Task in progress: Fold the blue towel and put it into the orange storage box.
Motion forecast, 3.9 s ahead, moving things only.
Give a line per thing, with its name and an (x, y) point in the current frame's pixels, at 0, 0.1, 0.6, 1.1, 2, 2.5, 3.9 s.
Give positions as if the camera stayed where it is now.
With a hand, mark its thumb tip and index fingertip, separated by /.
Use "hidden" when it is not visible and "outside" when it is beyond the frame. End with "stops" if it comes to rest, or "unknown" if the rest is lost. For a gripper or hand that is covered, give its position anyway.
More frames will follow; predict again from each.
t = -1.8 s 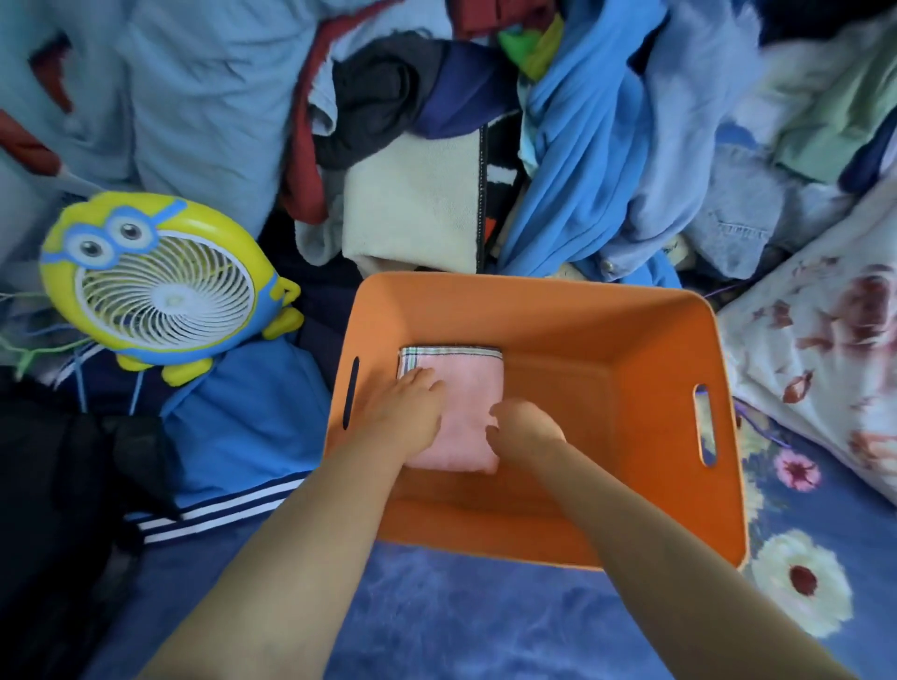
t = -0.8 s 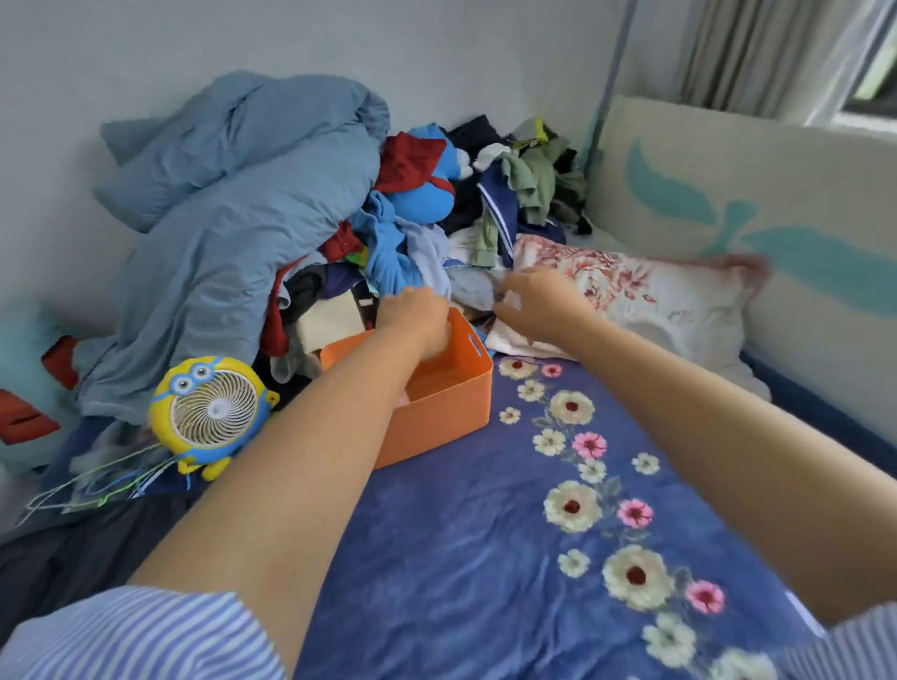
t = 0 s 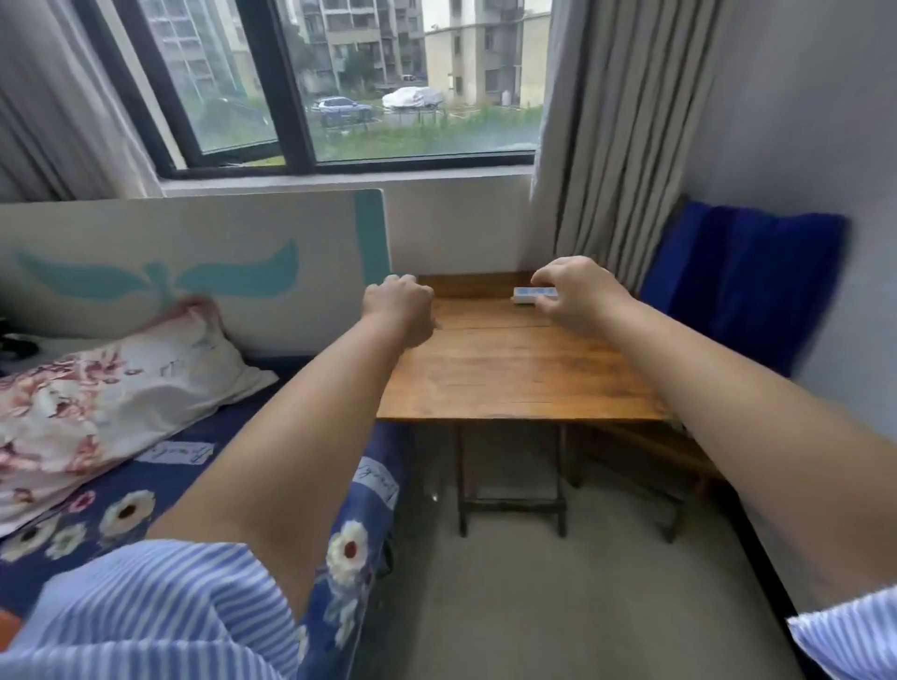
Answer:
blue towel: (788, 285) (788, 285) (788, 285) (788, 285) (791, 271) (794, 266) (534, 271)
left hand: (425, 306)/(424, 295) (497, 294)/(494, 284) (695, 248)/(688, 247) (738, 209)/(734, 213) (780, 230)/(779, 229) (795, 215)/(794, 221) (487, 222)/(489, 228)
right hand: (531, 291)/(529, 273) (607, 283)/(603, 267) (815, 258)/(806, 249) (845, 220)/(844, 218) (835, 222)/(833, 221) (844, 214)/(839, 219) (570, 206)/(567, 210)

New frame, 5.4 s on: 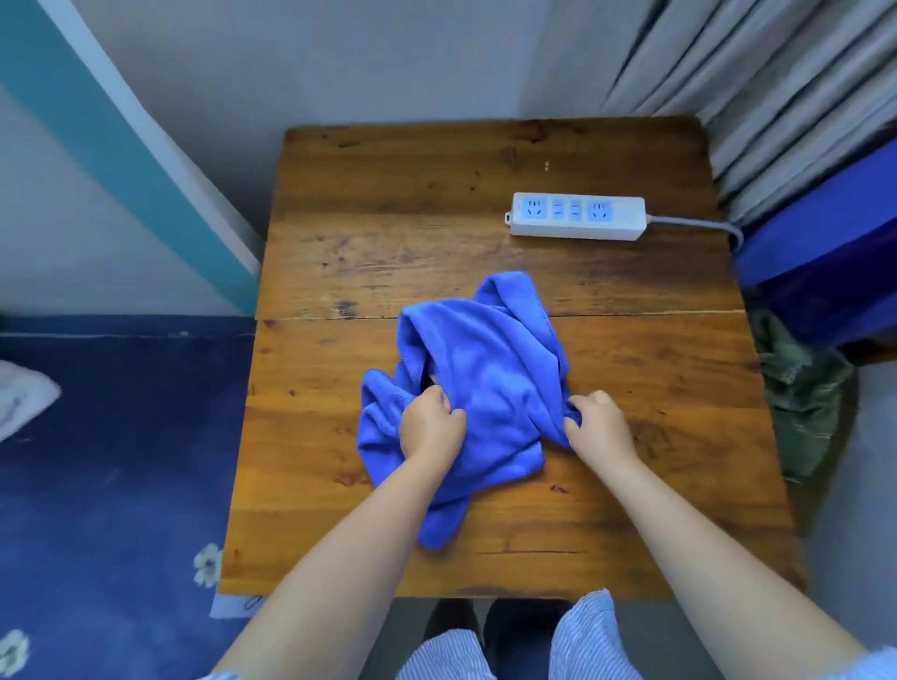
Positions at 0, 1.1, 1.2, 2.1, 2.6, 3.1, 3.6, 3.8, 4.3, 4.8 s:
blue towel: (476, 393) (507, 391) (504, 390) (470, 330) outside (406, 350) (428, 418) (432, 439) (438, 430) (441, 419)
left hand: (446, 413)/(441, 417) (502, 423)/(484, 425) (501, 421)/(494, 433) (188, 105)/(221, 131) outside (255, 451)/(257, 447) (289, 572)/(290, 578) (288, 607)/(277, 611) (316, 370)/(321, 362) (337, 348)/(336, 352)
right hand: (574, 420)/(571, 405) (624, 411)/(620, 435) (624, 411)/(612, 418) (596, 130)/(603, 128) outside (546, 375)/(575, 407) (600, 509)/(609, 533) (599, 523)/(608, 542) (532, 334)/(521, 315) (526, 328)/(518, 336)

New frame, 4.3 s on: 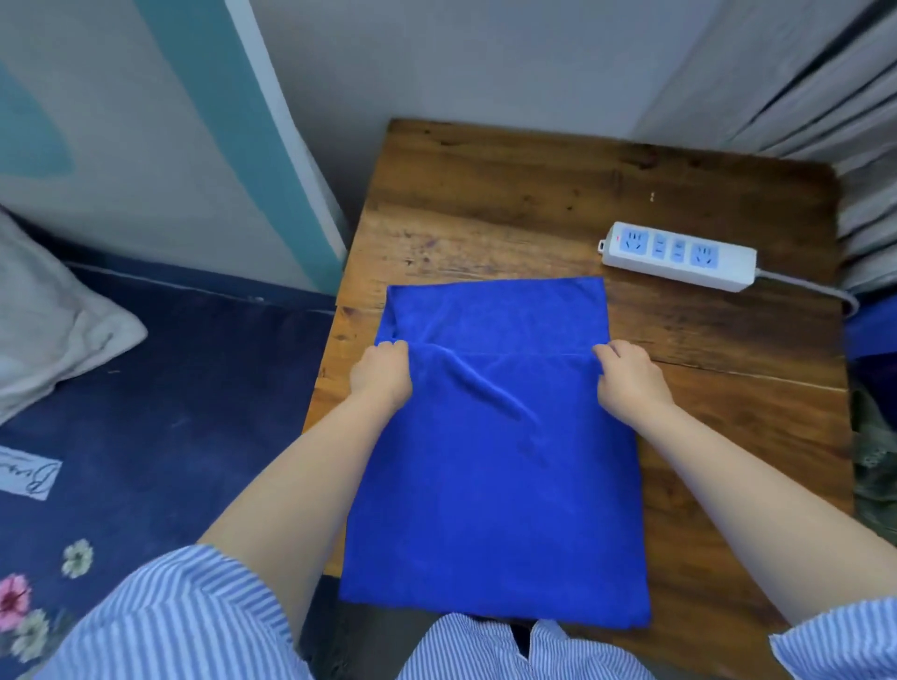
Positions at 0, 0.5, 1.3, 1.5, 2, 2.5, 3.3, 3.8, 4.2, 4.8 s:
blue towel: (498, 449) (502, 442) (494, 420) (494, 412) (490, 409) (494, 432) (493, 330) (477, 419) (486, 374) (497, 303)
left hand: (391, 368)/(395, 359) (413, 349)/(410, 352) (379, 295)/(375, 310) (380, 288)/(368, 292) (382, 286)/(393, 283) (360, 316)/(369, 311) (171, 148)/(191, 186) (186, 231)/(200, 240) (159, 139)/(181, 143) (258, 301)/(259, 307)
right hand: (610, 372)/(599, 349) (604, 365)/(594, 371) (597, 286)/(590, 289) (588, 287)/(580, 291) (586, 286)/(589, 288) (624, 295)/(619, 297) outside outside outside (723, 404)/(751, 395)

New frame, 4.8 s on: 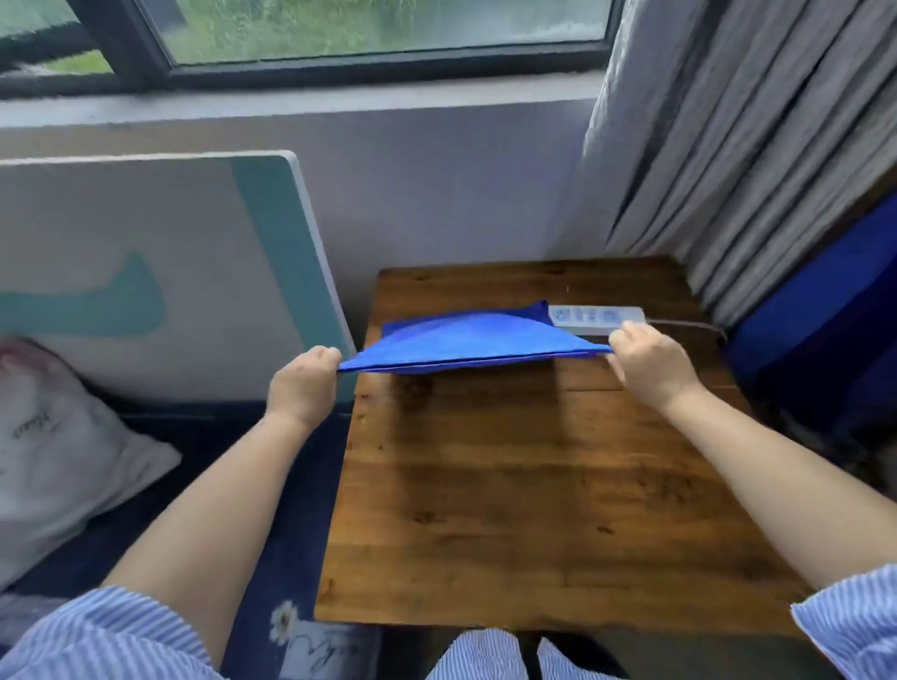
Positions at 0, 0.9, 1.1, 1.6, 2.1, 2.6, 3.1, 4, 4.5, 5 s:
blue towel: (474, 342) (508, 534) (508, 533) (492, 493) (492, 484) (494, 488) (491, 482) stops
left hand: (327, 372)/(327, 376) (375, 673)/outside (369, 634)/(371, 640) (366, 468)/(377, 475) (373, 438)/(380, 448) (379, 440)/(373, 449) (457, 460)/(448, 431) (456, 517)/(424, 492) (425, 506)/(392, 479) (487, 465)/(462, 437)
right hand: (623, 386)/(627, 368) (676, 653)/(684, 662) (670, 618)/(686, 619) (606, 436)/(595, 438) (586, 407)/(591, 410) (580, 414)/(591, 413) (483, 448)/(478, 420) (522, 521)/(528, 506) (588, 495)/(609, 462) (575, 472)/(584, 461)

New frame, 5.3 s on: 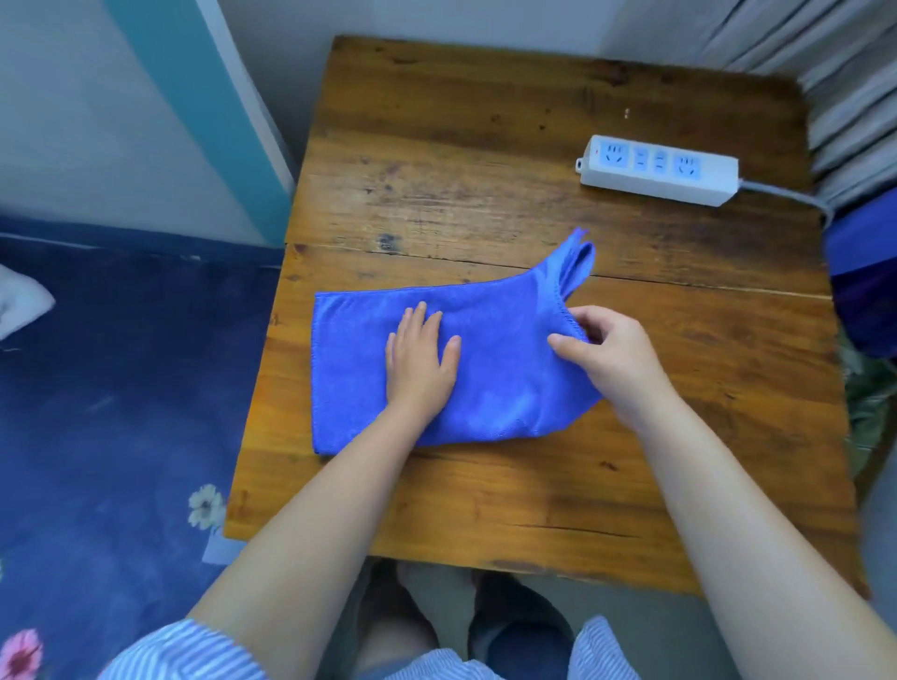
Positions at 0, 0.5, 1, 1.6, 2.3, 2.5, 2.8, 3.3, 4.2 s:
blue towel: (460, 358) (399, 365) (404, 359) (391, 363) (378, 361) (378, 361) (378, 361) (376, 362) (350, 463)
left hand: (451, 334)/(434, 310) (394, 279)/(392, 283) (351, 306)/(352, 299) (315, 312)/(299, 287) (355, 380)/(335, 324) (354, 382)/(334, 325) (348, 381)/(327, 323) (363, 477)/(360, 436) (273, 556)/(290, 521)
right hand: (546, 338)/(545, 323) (395, 395)/(408, 370) (373, 457)/(375, 430) (342, 480)/(331, 452) (422, 318)/(438, 276) (442, 307)/(466, 271) (427, 450)/(430, 404) (466, 432)/(448, 421) (436, 465)/(408, 461)

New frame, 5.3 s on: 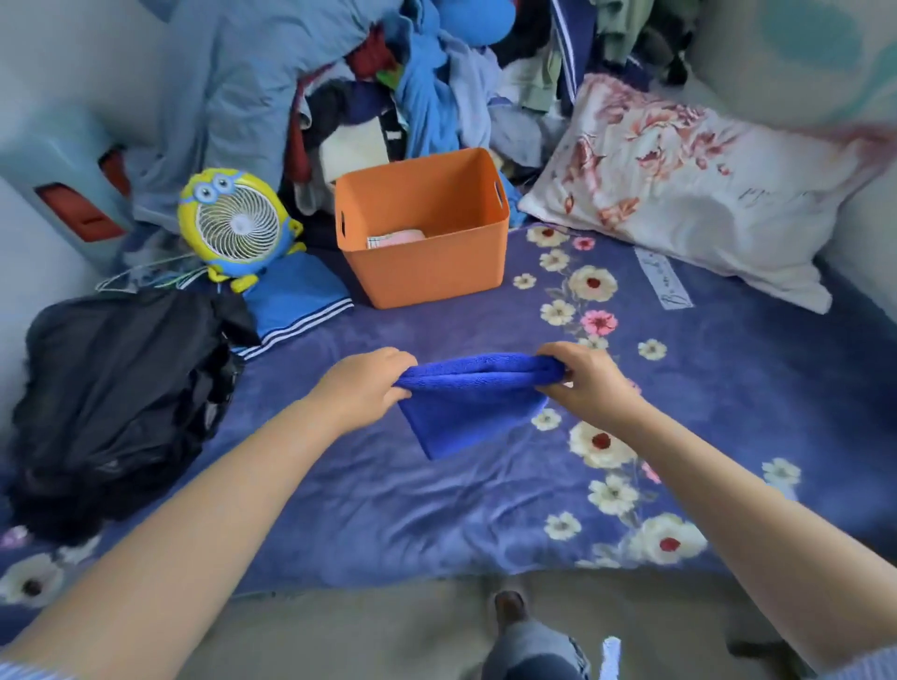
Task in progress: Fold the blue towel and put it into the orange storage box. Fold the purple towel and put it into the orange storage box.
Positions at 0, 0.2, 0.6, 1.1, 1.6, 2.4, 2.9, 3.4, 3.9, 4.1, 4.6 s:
blue towel: (476, 397) (439, 309) (426, 152) (424, 159) (450, 233) (446, 231) (453, 231) (453, 231) (453, 231) (453, 231) hidden
left hand: (410, 383)/(410, 373) (376, 303)/(380, 296) (377, 166)/(377, 157) (392, 171)/(393, 170) (428, 232)/(423, 239) (434, 233)/(432, 232) (440, 253)/(435, 237) (422, 207)/(423, 207) (456, 175)/(454, 175) (509, 174)/(512, 170) outside
right hand: (546, 381)/(538, 367) (504, 302)/(498, 287) (476, 156)/(470, 139) (456, 152)/(458, 148) (471, 222)/(476, 224) (456, 248)/(457, 236) (459, 252)/(457, 240) (473, 201)/(472, 205) (522, 166)/(514, 159) (596, 182)/(590, 167) outside

